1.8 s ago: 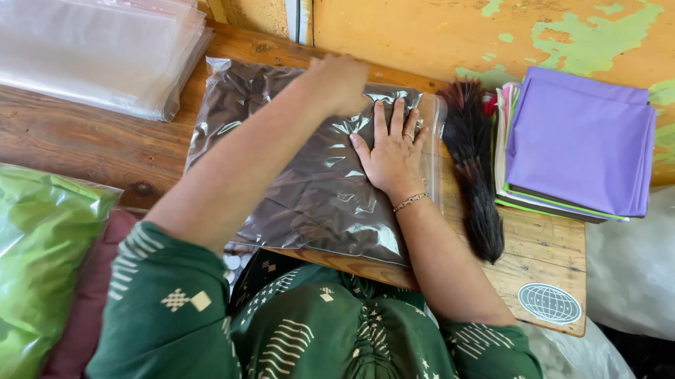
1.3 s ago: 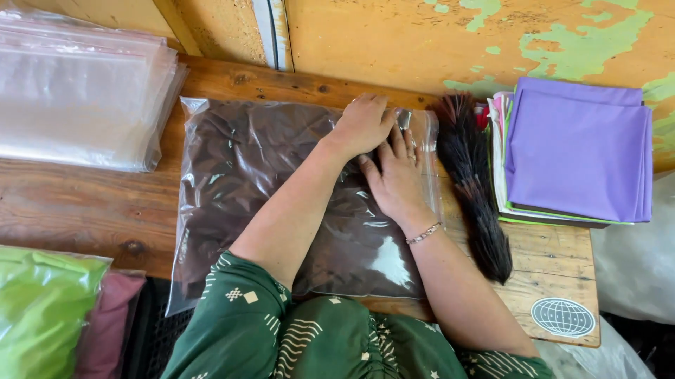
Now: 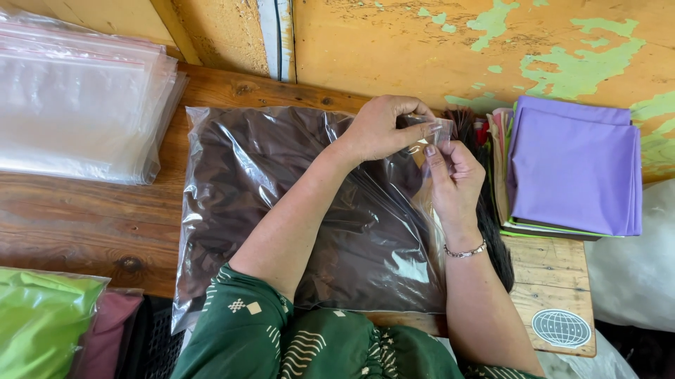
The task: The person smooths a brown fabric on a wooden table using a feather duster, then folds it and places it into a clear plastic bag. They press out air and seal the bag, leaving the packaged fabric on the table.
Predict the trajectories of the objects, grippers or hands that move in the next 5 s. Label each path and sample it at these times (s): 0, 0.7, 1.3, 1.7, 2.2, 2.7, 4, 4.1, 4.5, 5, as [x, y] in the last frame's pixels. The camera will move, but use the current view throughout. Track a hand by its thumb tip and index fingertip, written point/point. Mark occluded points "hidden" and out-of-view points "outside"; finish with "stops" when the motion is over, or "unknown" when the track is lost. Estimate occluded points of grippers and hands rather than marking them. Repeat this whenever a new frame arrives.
left hand: [432, 127]/[434, 122] [430, 137]/[434, 129] [429, 118]/[436, 113] [433, 147]/[443, 139] [434, 152]/[442, 123] [428, 147]/[419, 134] [441, 153]/[446, 138] [438, 145]/[442, 134] [438, 138]/[436, 135] [440, 136]/[442, 139]
right hand: [430, 146]/[428, 154] [428, 150]/[421, 148] [435, 144]/[458, 141] [442, 143]/[450, 135] [445, 142]/[449, 145] [459, 138]/[459, 143] [455, 145]/[458, 149] [463, 143]/[465, 147] [468, 139]/[465, 153] [441, 149]/[449, 152]

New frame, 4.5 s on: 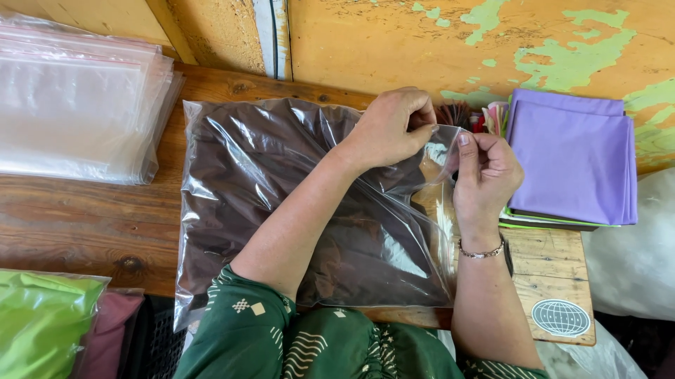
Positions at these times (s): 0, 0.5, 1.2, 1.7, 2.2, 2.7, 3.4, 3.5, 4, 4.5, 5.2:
left hand: [435, 131]/[433, 128] [437, 129]/[438, 132] [442, 133]/[443, 135] [446, 140]/[445, 137] [437, 140]/[438, 135] [436, 142]/[432, 139] [429, 128]/[427, 127] [430, 129]/[427, 128] [421, 106]/[393, 107] [425, 124]/[418, 119] [428, 125]/[420, 125]
right hand: [465, 132]/[461, 146] [438, 142]/[446, 145] [431, 145]/[443, 137] [446, 138]/[443, 141] [440, 145]/[437, 151] [435, 149]/[431, 152] [433, 145]/[456, 142] [423, 156]/[437, 162] [423, 163]/[430, 170] [431, 144]/[436, 146] [429, 148]/[437, 149]

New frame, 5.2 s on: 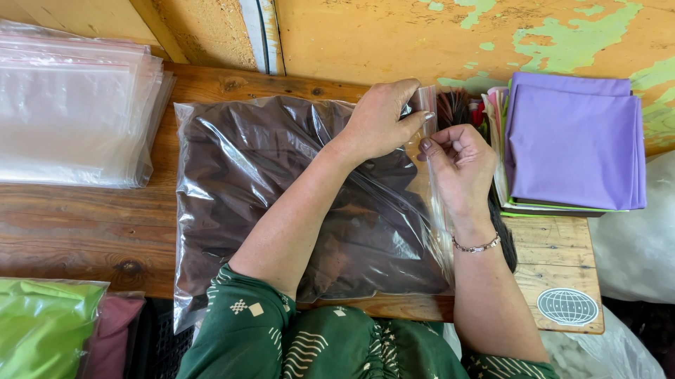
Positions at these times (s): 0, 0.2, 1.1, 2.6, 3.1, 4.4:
left hand: [422, 114]/[415, 115] [422, 115]/[416, 116] [403, 84]/[388, 93] [404, 103]/[405, 106] [350, 60]/[329, 83] [404, 75]/[410, 77]
right hand: [425, 139]/[433, 139] [428, 139]/[440, 133] [415, 158]/[427, 172] [407, 155]/[412, 165] [407, 173]/[423, 192] [410, 169]/[417, 128]

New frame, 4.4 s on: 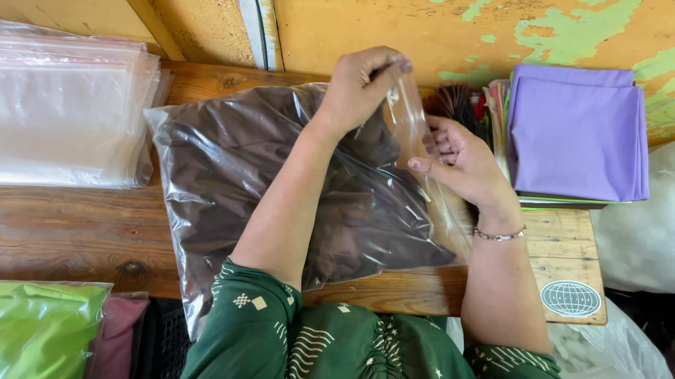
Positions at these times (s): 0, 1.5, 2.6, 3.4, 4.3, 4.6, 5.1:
clear zip bag with brown fabric: [301, 189] [289, 184] [278, 172] [277, 186] [283, 189] stops
left hand: [405, 70]/[411, 71] [308, 34]/[296, 64] [380, 188]/[386, 158] [397, 171]/[381, 137] [394, 166]/[378, 134] [404, 180]/[394, 144] [401, 179]/[388, 149]
right hand: [412, 165]/[419, 123] [444, 184]/[461, 206] [426, 191]/[426, 189] [388, 187]/[407, 180] [407, 163]/[416, 139] [410, 179]/[413, 156] [413, 166]/[413, 160]

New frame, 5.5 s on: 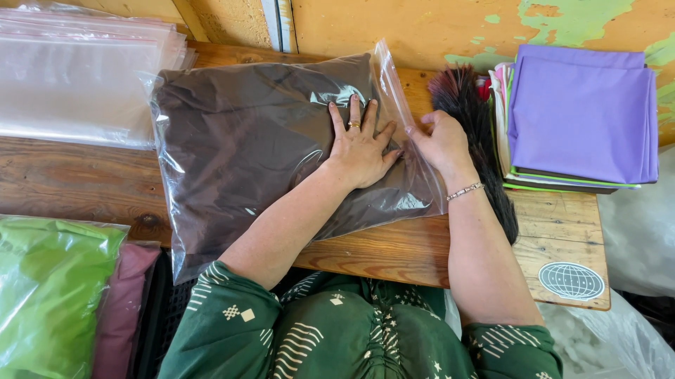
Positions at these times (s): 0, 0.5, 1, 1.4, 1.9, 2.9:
left hand: [400, 152]/[392, 126] [405, 157]/[397, 126] [407, 159]/[400, 128] [408, 161]/[400, 129] [410, 164]/[401, 130] [412, 169]/[402, 133]
right hand: [410, 128]/[423, 121] [405, 124]/[411, 121] [412, 122]/[414, 118] [412, 126]/[418, 119] [407, 131]/[410, 112] [408, 129]/[412, 125]

